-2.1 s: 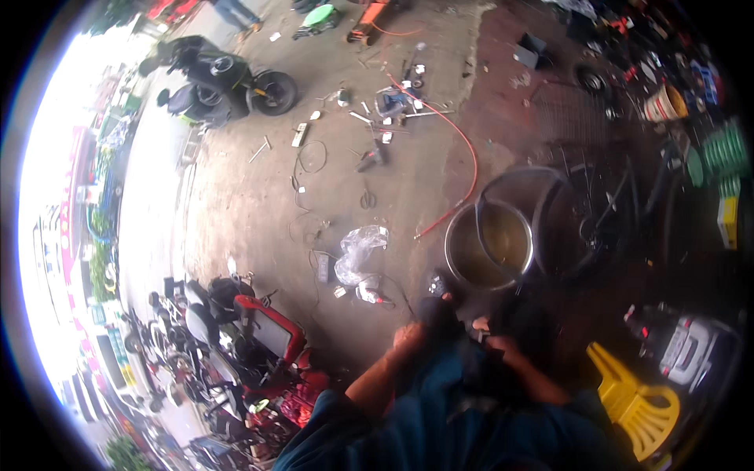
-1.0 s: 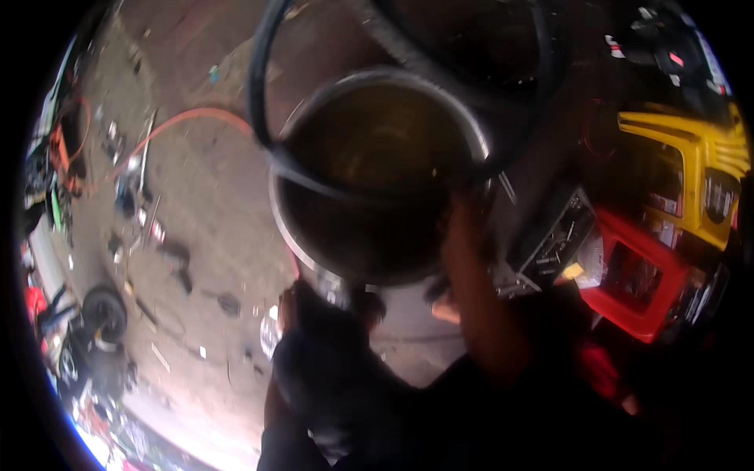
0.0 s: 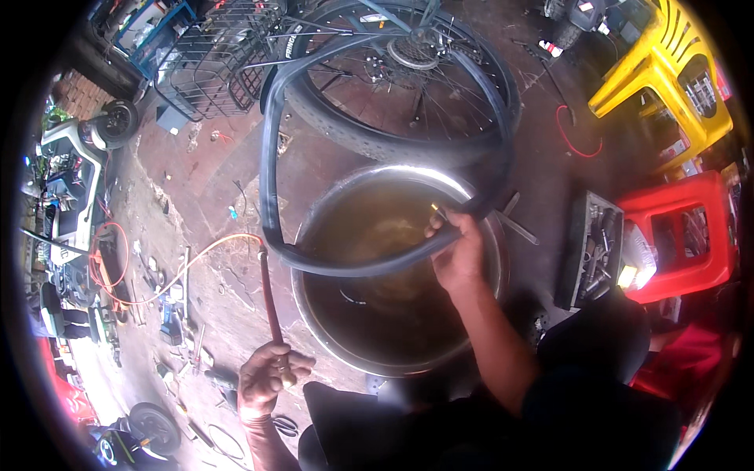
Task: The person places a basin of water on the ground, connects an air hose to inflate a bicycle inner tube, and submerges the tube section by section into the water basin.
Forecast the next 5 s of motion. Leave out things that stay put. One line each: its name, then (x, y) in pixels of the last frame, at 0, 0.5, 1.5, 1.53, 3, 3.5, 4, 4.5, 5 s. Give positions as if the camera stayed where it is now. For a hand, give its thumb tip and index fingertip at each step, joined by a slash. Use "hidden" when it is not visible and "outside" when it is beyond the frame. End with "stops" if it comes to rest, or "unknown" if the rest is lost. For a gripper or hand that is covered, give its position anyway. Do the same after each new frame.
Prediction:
black bicycle inner tube: (359, 271) (361, 275) (397, 283) (396, 284) (377, 307) (371, 293) (379, 304) (392, 294) (419, 267)
red air hose with brass nozzle: (262, 253) (263, 322) (332, 344) (331, 345) (204, 364) (262, 388) stops
left hand: (288, 375)/(290, 346) (419, 372)/(430, 348) (385, 248)/(396, 256) (386, 249)/(396, 257) (239, 297)/(251, 292) (287, 284)/(283, 273) (330, 308)/(312, 295) (346, 310)/(340, 303) (408, 287)/(406, 266)
right hand: (451, 214)/(447, 209) (456, 223)/(447, 215) (418, 246)/(419, 237) (417, 247)/(418, 238) (481, 239)/(491, 237) (467, 232)/(474, 231) (450, 244)/(455, 247) (448, 242)/(453, 239) (432, 245)/(436, 247)

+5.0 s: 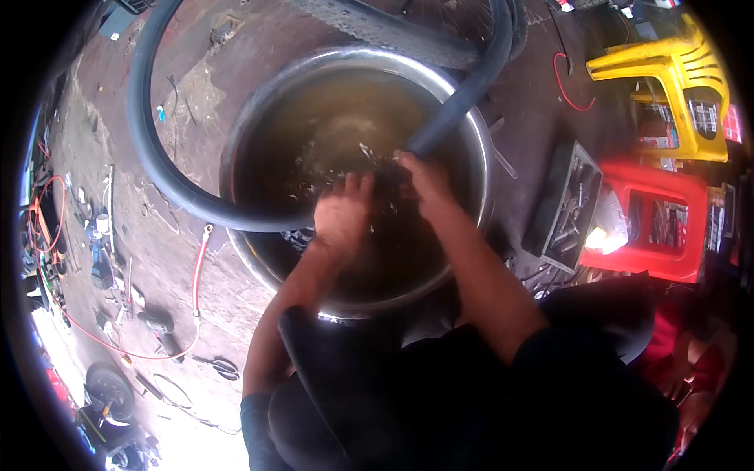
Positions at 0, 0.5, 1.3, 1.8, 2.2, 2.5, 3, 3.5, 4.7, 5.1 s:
black bicycle inner tube: (383, 179) (377, 170) (383, 163) (385, 153) (339, 210) (339, 177) (319, 266) (358, 267) (368, 226) (358, 238)
left hand: (364, 202)/(365, 176) (366, 190)/(360, 178) (368, 193)/(364, 179) (357, 198)/(352, 178) (167, 110)/(133, 98) outside (181, 199)/(185, 203) (262, 251)/(235, 217) (298, 200)/(301, 197) (261, 208)/(242, 196)
right hand: (401, 155)/(403, 158) (421, 115)/(420, 112) (410, 110)/(418, 108) (413, 115)/(422, 109) (493, 107)/(518, 95) (505, 49)/(515, 41) (492, 35)/(500, 31) (454, 159)/(477, 142) (434, 159)/(464, 136) (483, 144)/(507, 127)

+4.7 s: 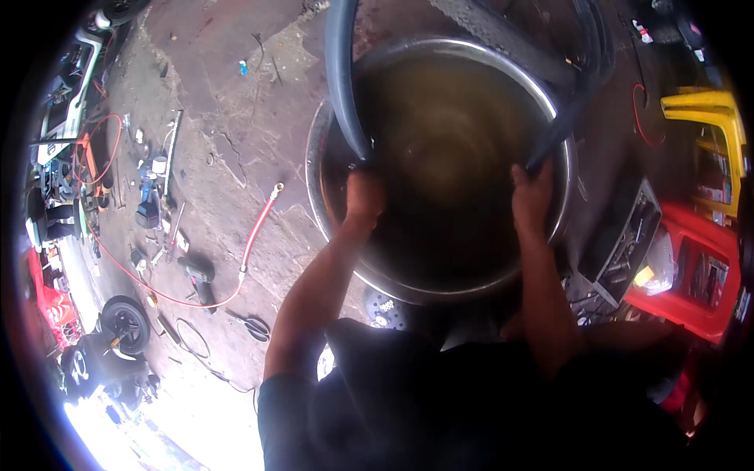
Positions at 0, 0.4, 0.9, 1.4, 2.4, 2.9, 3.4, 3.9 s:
black bicycle inner tube: (442, 218) (438, 227) (450, 180) (420, 236) (433, 211) (434, 210) (450, 210) (415, 192)
left hand: (374, 179)/(378, 176) (345, 178)/(326, 162) outside (314, 161)/(301, 147) (368, 162)/(361, 160) (367, 156)/(368, 153) (349, 12)/(330, 21) (277, 130)/(276, 139)
right hand: (517, 165)/(547, 149) (567, 160)/(589, 148) (597, 62)/(596, 59) (560, 127)/(580, 122) (516, 175)/(524, 172) (521, 175)/(542, 167) (602, 142)/(607, 130) (586, 46)/(591, 47)

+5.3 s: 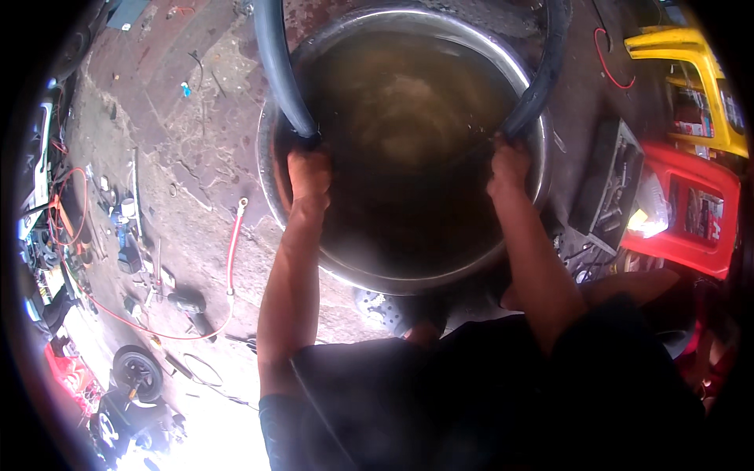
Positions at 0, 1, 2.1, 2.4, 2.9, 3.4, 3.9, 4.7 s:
black bicycle inner tube: (406, 188) (404, 158) (396, 217) (413, 205) (409, 195) (413, 190) (419, 165) (377, 226)
left hand: (325, 145)/(324, 139) outside/(229, 12) (299, 178)/(277, 146) (334, 154)/(309, 131) (337, 150)/(328, 144) (322, 154)/(325, 155) outside (250, 175)/(242, 167)
right hand: (496, 132)/(502, 127) (571, 72)/(567, 60) (494, 151)/(504, 146) (498, 146)/(506, 135) (496, 139)/(506, 122) (497, 135)/(514, 122) (570, 66)/(570, 54) (522, 100)/(544, 88)

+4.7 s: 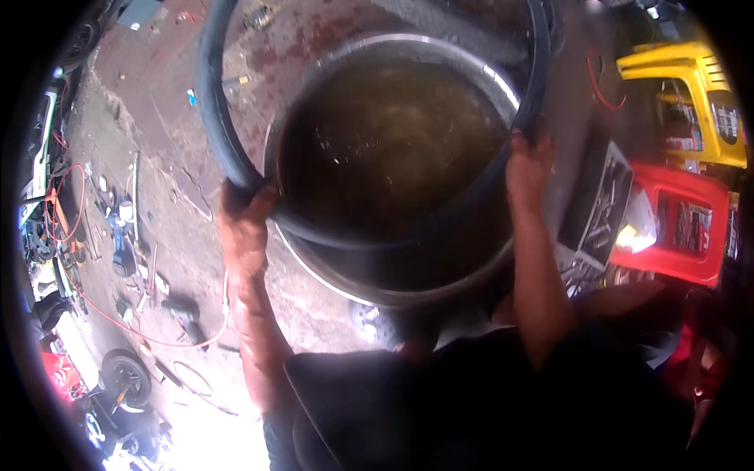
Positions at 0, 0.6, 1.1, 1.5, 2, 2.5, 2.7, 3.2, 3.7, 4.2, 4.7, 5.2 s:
black bicycle inner tube: (383, 245) (409, 235) (407, 222) (406, 216) (407, 222) (376, 183) (396, 218) (408, 215) (409, 201) (408, 190) stops
left hand: (268, 189)/(260, 181) (346, 174)/(336, 156) (342, 169)/(331, 157) (326, 172)/(326, 168) (243, 64)/(209, 60) (224, 85)/(227, 99) (274, 130)/(266, 142) (335, 158)/(325, 148) (345, 146)/(337, 142) (350, 136)/(350, 148) (382, 160)/(384, 168) (380, 163)/(380, 168)
right hand: (520, 132)/(541, 121) (486, 184)/(493, 179) (489, 181)/(506, 174) (484, 179)/(493, 171) (549, 152)/(566, 141) (556, 30)/(556, 32) (540, 63)/(551, 58) (476, 222)/(463, 209) (467, 223)/(455, 198) (455, 198)/(457, 192) (449, 203)/(451, 199) (435, 207)/(436, 186)

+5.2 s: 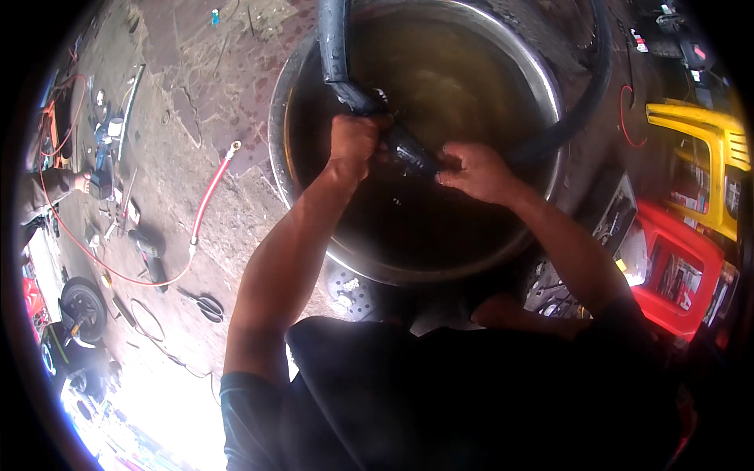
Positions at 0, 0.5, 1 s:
black bicycle inner tube: (412, 153) (395, 151) (351, 120)
left hand: (391, 116)/(390, 122) (374, 126)/(384, 127) (377, 142)/(377, 147)
right hand: (439, 178)/(444, 157) (440, 182)/(445, 165) (440, 196)/(442, 169)

